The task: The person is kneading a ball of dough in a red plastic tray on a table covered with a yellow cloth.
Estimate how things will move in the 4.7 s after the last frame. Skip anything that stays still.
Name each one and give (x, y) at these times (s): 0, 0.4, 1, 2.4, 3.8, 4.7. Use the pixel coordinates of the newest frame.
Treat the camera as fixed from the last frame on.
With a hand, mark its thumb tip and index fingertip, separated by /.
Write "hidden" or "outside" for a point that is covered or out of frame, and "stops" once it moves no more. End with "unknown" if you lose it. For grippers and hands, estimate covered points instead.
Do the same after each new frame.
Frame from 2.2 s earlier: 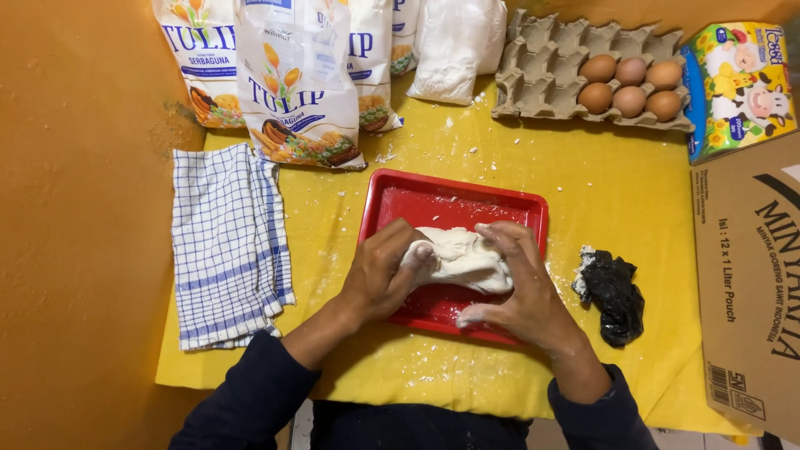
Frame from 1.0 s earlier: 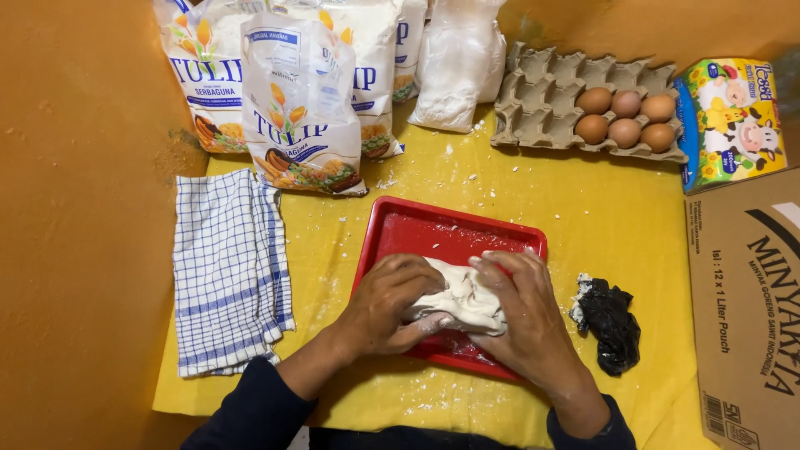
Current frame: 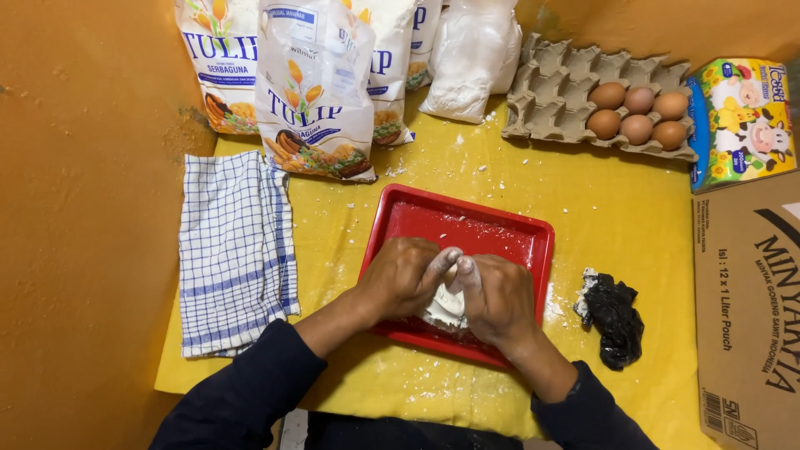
white dough ball: (448, 297) (467, 288) (462, 290) (478, 292) (460, 280) (484, 270)
left hand: (455, 253)/(436, 285) (439, 242)/(437, 257) (444, 261)/(433, 252) (454, 218)/(462, 217) (447, 250)/(453, 218) (460, 323)/(470, 221)
right hand: (464, 258)/(465, 296) (526, 240)/(492, 246) (503, 256)/(474, 258) (531, 222)/(514, 215) (461, 313)/(495, 247) (463, 318)/(527, 231)

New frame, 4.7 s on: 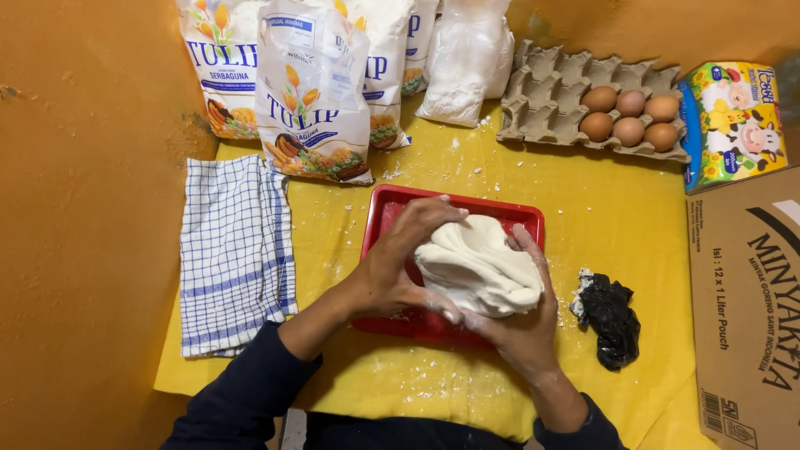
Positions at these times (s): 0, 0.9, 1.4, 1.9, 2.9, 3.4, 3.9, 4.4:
white dough ball: (478, 266) (455, 275) (457, 277) (458, 270) (461, 272) (454, 270) (450, 280) (451, 271)
left hand: (454, 317)/(463, 217) (443, 311)/(456, 265) (445, 300)/(440, 283) (465, 274)/(434, 279) (457, 229)/(457, 225) (445, 212)/(447, 244) (448, 210)/(434, 260) (430, 218)/(437, 207)
right hand: (457, 314)/(520, 229) (455, 311)/(477, 263) (465, 313)/(475, 291) (463, 314)/(480, 272) (495, 238)/(475, 237) (472, 230)/(457, 252) (472, 234)/(470, 269) (472, 243)/(468, 223)

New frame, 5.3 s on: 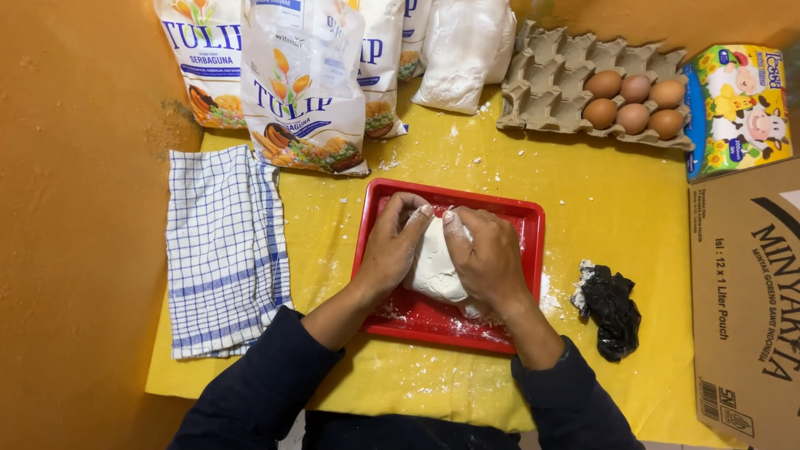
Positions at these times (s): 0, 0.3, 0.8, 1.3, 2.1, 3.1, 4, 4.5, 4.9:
white dough ball: (440, 262) (444, 262) (465, 265) (461, 264) (456, 268) (455, 265) (457, 243) (456, 256) (452, 295)
left hand: (427, 207)/(428, 202) (434, 211)/(431, 205) (464, 258)/(466, 205) (424, 300)/(475, 213) (437, 291)/(447, 244) (427, 315)/(442, 212) (437, 277)/(456, 205) (443, 269)/(453, 215) (415, 276)/(457, 241)
right hand: (445, 219)/(452, 244) (460, 217)/(465, 251) (496, 245)/(472, 208) (448, 323)/(490, 220) (464, 294)/(472, 250) (478, 312)/(496, 235) (457, 276)/(476, 211) (463, 297)/(476, 235) (506, 334)/(460, 258)

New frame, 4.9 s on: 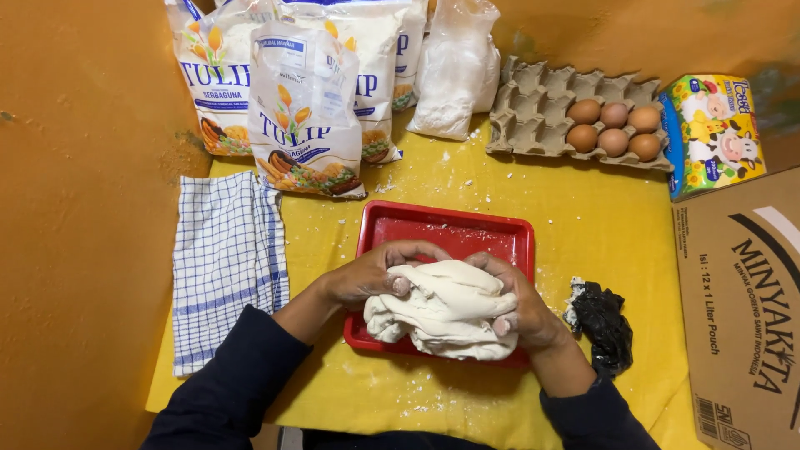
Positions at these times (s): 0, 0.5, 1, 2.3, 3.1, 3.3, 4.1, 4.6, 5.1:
white dough ball: (444, 307) (442, 287) (440, 255) (445, 310) (434, 287) (438, 275) (439, 260) (451, 296) (443, 284)
left hand: (408, 288)/(449, 257) (430, 273)/(442, 248) (412, 322)/(437, 233) (436, 299)/(449, 269) (411, 262)/(409, 221) (423, 333)/(431, 246) (424, 286)/(436, 230) (424, 294)/(449, 231) (426, 291)/(434, 242)
right hand: (495, 343)/(452, 272) (455, 321)/(459, 264) (446, 317)/(465, 235) (475, 334)/(458, 272) (469, 281)/(465, 250) (448, 335)/(449, 262) (444, 294)/(458, 236) (528, 303)/(468, 240) (458, 293)/(459, 255)

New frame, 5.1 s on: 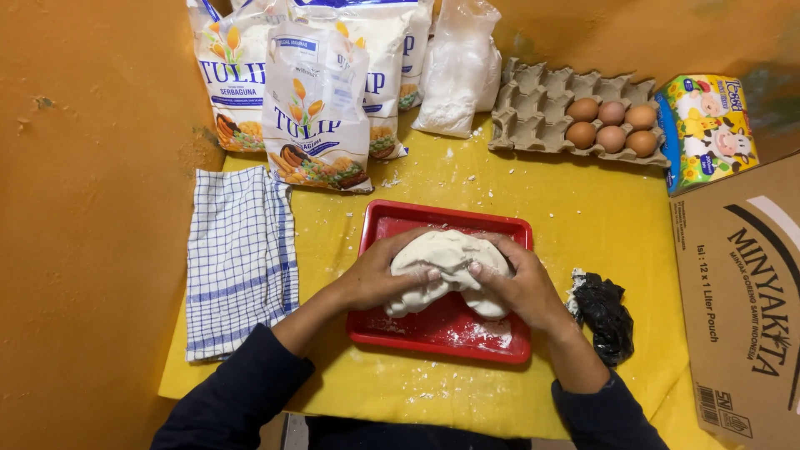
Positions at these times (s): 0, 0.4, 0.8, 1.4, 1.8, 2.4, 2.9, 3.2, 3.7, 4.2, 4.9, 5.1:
white dough ball: (449, 270) (451, 258) (449, 248) (459, 289) (444, 293) (446, 272) (450, 258) (441, 268) (435, 266) (441, 252) (439, 270) (438, 267)
left hand: (432, 275)/(440, 230) (429, 326)/(443, 223) (424, 276)/(439, 211) (442, 324)/(435, 236) (410, 317)/(407, 252) (451, 291)/(432, 239) (430, 227)/(444, 208) (418, 211)/(450, 227) (381, 211)/(421, 226) (421, 230)/(409, 213) (399, 215)/(430, 246) (382, 223)/(415, 232)
right hand: (463, 278)/(464, 244) (453, 312)/(461, 231) (461, 282)/(462, 220) (540, 270)/(480, 235) (508, 273)/(471, 244) (475, 275)/(471, 229) (492, 228)/(452, 221) (490, 221)/(459, 238) (478, 235)/(462, 216) (484, 239)/(469, 214) (491, 236)/(461, 240) (486, 234)/(452, 229)

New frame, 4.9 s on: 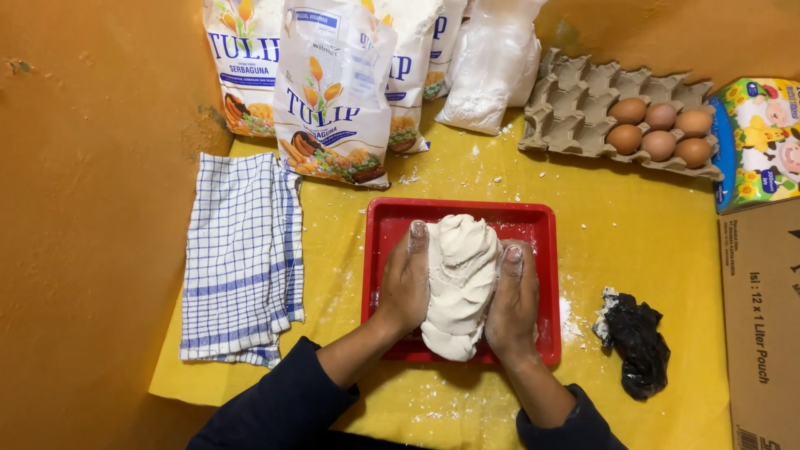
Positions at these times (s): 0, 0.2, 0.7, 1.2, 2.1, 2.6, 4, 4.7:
white dough ball: (459, 285) (456, 279) (457, 264) (460, 261) (462, 265) (460, 261) (460, 264) (458, 273)
left hand: (418, 221)/(449, 257) (397, 226)/(432, 237) (466, 318)/(446, 211) (449, 298)/(449, 207) (429, 293)/(450, 213) (460, 287)/(453, 219) (453, 277)/(454, 220) (430, 278)/(449, 241)
right hand: (521, 251)/(484, 251) (515, 248)/(474, 237) (464, 333)/(494, 226) (463, 307)/(484, 225) (488, 307)/(484, 234) (468, 296)/(476, 223) (477, 280)/(473, 231) (496, 290)/(479, 244)

